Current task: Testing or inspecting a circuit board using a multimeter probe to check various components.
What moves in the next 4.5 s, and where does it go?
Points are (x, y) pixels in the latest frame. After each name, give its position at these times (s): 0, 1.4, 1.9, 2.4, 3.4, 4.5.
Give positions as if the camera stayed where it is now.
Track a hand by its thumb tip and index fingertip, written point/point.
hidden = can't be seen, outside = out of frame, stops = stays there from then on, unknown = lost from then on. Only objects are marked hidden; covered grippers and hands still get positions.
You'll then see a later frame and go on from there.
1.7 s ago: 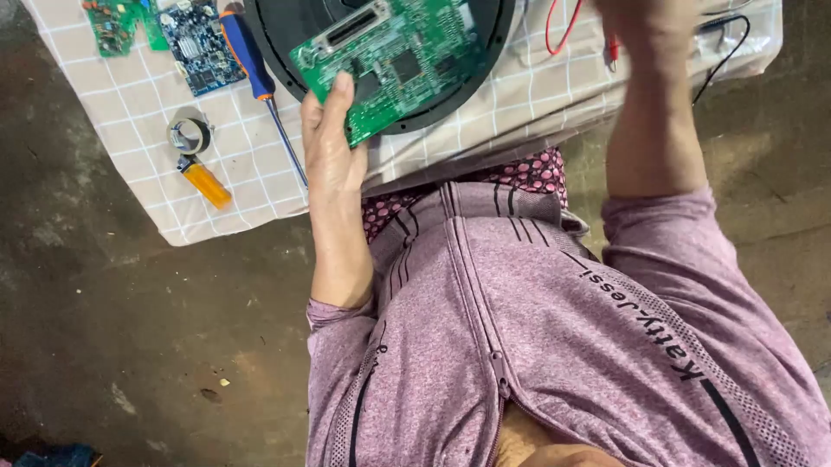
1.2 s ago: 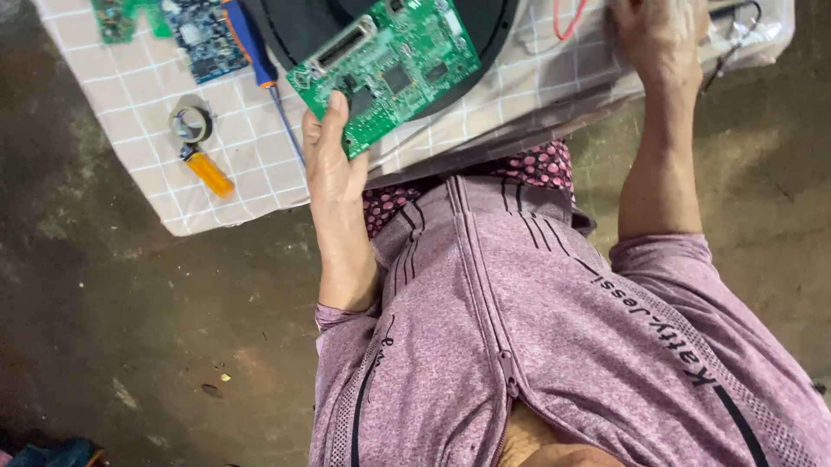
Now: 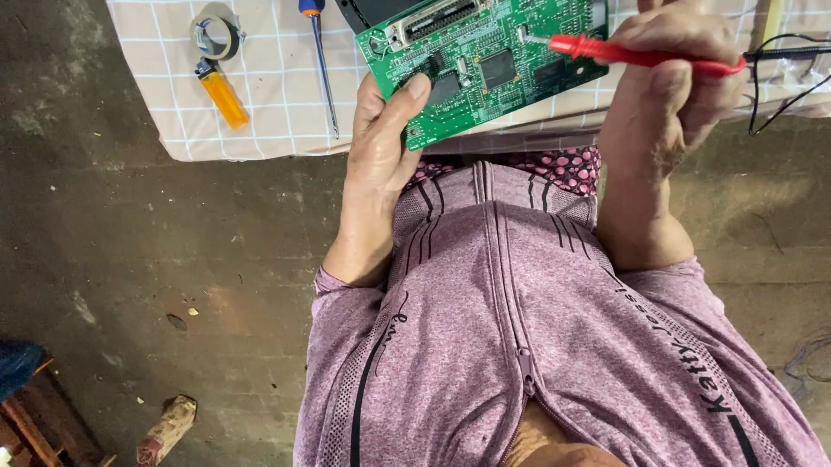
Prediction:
green circuit board with long connector: (487, 49) (508, 24) (516, 27) (527, 29) (532, 31) (516, 33)
red multimeter probe: (645, 57) (620, 96) (606, 112) (591, 117) (593, 107) (587, 113)
left hand: (423, 87)/(410, 75) (387, 40)/(376, 39) (419, 99)/(383, 12) (386, 24)/(402, 8) (435, 94)/(394, 19) (430, 104)/(397, 26)
right hand: (676, 72)/(642, 47) (662, 116)/(622, 90) (638, 134)/(631, 108) (617, 141)/(604, 124) (627, 129)/(601, 115) (622, 132)/(604, 113)

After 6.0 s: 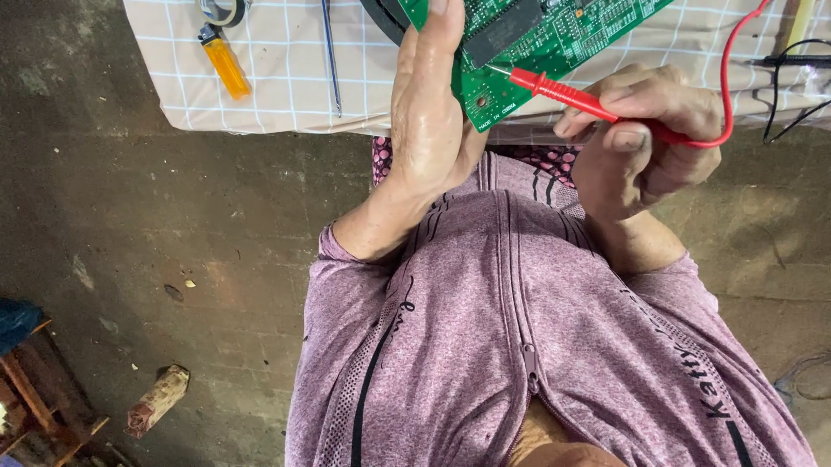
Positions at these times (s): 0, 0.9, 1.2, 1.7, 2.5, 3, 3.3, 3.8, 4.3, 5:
green circuit board with long connector: (545, 22) (544, 24) (541, 21) (543, 16) (544, 16) (536, 10) (527, 7) (541, 9) (551, 9) (558, 9)
red multimeter probe: (599, 108) (602, 106) (615, 106) (617, 101) (616, 96) (616, 96) (610, 94) (613, 93) (617, 91) (637, 89)
left hand: (436, 7)/(422, 17) (444, 4)/(460, 17) (462, 115)/(438, 2) (465, 94)/outside (462, 102)/outside (453, 90)/outside outside (420, 4)/outside (434, 3)/outside (444, 15)/outside
right hand: (633, 126)/(617, 104) (641, 124)/(618, 100) (653, 125)/(621, 110) (655, 115)/(632, 96) (654, 112)/(633, 93) (656, 112)/(628, 91) (650, 107)/(626, 88) (652, 110)/(624, 84) (658, 111)/(635, 86) (682, 106)/(651, 85)

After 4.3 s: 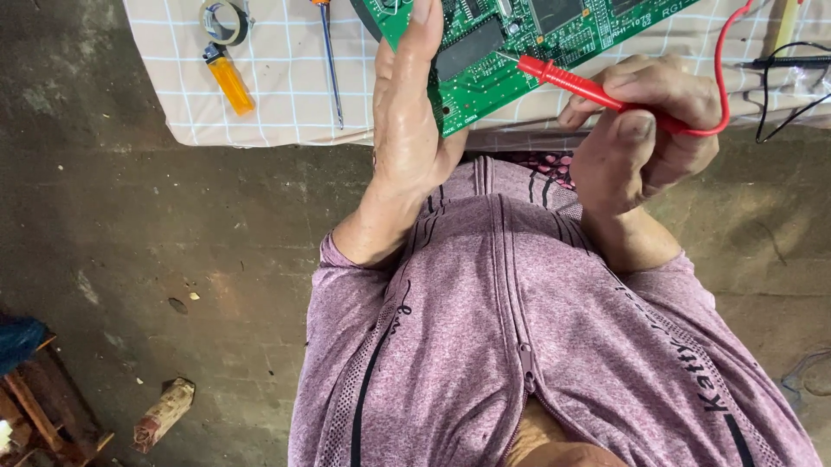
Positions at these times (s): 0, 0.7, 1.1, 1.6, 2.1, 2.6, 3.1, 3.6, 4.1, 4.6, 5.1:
green circuit board with long connector: (538, 19) (545, 19) (546, 19) (549, 19) (545, 22) (538, 18) (521, 16) (534, 11) (544, 11) (543, 7) outside
red multimeter probe: (602, 96) (622, 94) (630, 95) (621, 104) (610, 105) (626, 102) (637, 100) (611, 111) (592, 123) (568, 123) (581, 106)
left hand: (425, 17)/outside (435, 28)/outside (439, 28)/outside (460, 20)/outside (462, 23)/(447, 1) (448, 23)/(431, 0) (450, 101)/(423, 22) (440, 40)/(418, 6) (436, 59)/(429, 20) (442, 44)/(404, 12) (442, 41)/(410, 25)
right hand: (642, 115)/(621, 91) (665, 109)/(636, 90) (678, 109)/(648, 87) (663, 118)/(636, 98) (650, 117)/(621, 99) (667, 116)/(634, 94) (677, 115)/(647, 92) (645, 134)/(622, 115) (618, 159)/(602, 133) (580, 169)/(576, 127) (610, 146)/(589, 106)

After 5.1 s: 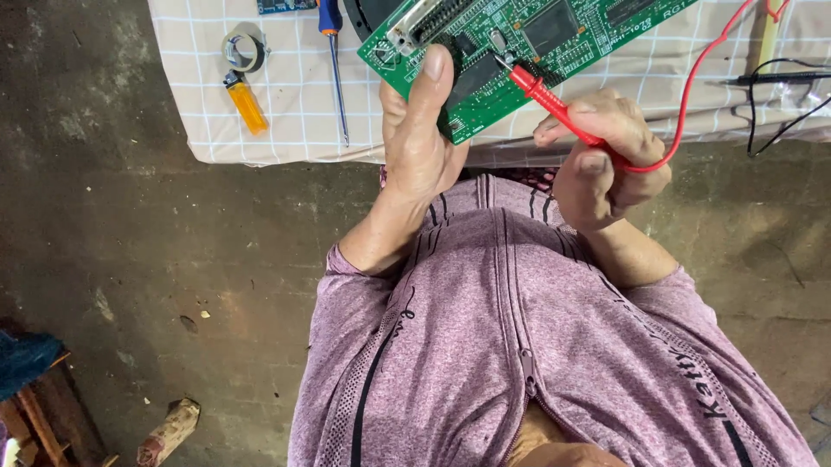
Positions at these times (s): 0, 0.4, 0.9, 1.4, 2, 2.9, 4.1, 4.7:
green circuit board with long connector: (530, 21) (518, 14) (507, 15) (512, 13) outside outside outside (508, 5)
red multimeter probe: (567, 118) (567, 111) (568, 104) (572, 106) (582, 92) (592, 86) (620, 105) (631, 98)
left hand: (442, 65)/(415, 53) (444, 76)/(404, 94) (416, 60)/(394, 107) (414, 59)/(410, 80) (473, 79)/(449, 61) (491, 98)/(455, 78) (456, 74)/(427, 30) (443, 78)/(411, 49)
right hand: (595, 154)/(575, 118) (597, 139)/(574, 105) (612, 125)/(581, 94) (613, 130)/(585, 100) (621, 128)/(598, 90) (640, 113)/(610, 82) (666, 134)/(638, 96) (680, 132)/(649, 91)

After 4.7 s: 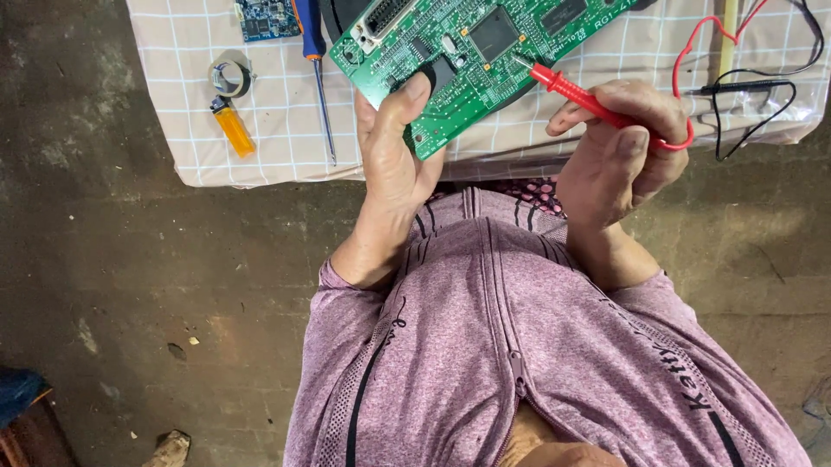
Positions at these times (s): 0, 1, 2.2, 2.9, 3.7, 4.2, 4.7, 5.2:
green circuit board with long connector: (479, 25) (478, 41) (473, 60) (474, 64) (466, 70) (440, 70) (433, 95) (431, 101)
red multimeter probe: (595, 106) (598, 118) (591, 98) (591, 97) (589, 105) (643, 87) (645, 84) (638, 89)
left hand: (422, 93)/(391, 68) (416, 97)/(392, 62) (413, 110)/(382, 77) (406, 118)/(381, 91) (401, 116)/(376, 81) (379, 115)/(350, 72) (369, 133)/(338, 84) (369, 138)/(343, 93)
right hand: (640, 135)/(610, 99) (645, 140)/(615, 108) (636, 121)/(607, 96) (638, 122)/(610, 93) (637, 119)/(603, 97) (693, 105)/(656, 79) (703, 84)/(657, 75) (699, 83)/(652, 79)

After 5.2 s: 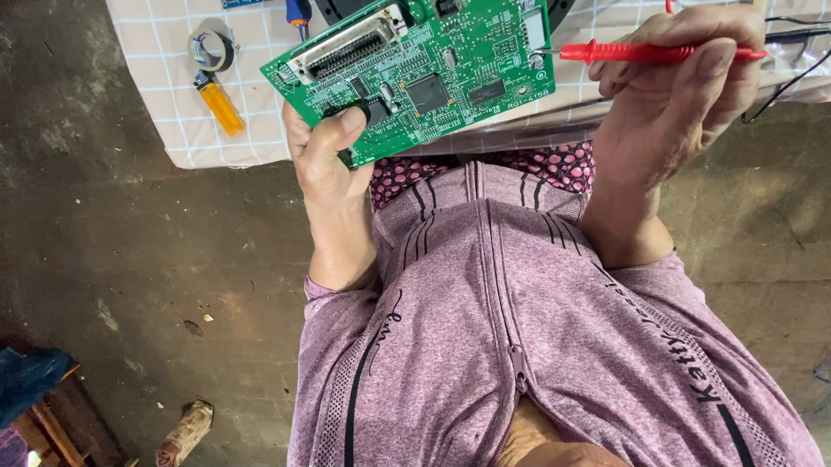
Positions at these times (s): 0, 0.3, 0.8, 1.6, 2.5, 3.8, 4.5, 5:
green circuit board with long connector: (422, 74) (420, 74) (426, 74) (416, 73) (401, 81) (480, 52) stops
red multimeter probe: (654, 53) (651, 57) (681, 57) (665, 49) (633, 73) hidden hidden (581, 69)
left hand: (357, 118)/(325, 69) (354, 117)/(318, 63) (363, 126)/(326, 80) (355, 120)/(319, 72) (338, 123)/(310, 80) (346, 114)/(407, 45) (411, 103)/(418, 52) (419, 104)/(418, 41)
right hand: (727, 45)/(671, 41) (724, 46)/(668, 42) (746, 69)/(697, 51) (735, 54)/(684, 37) (681, 89)/(647, 63) outside/(622, 24) (623, 17)/(611, 15) (625, 67)/(582, 58)

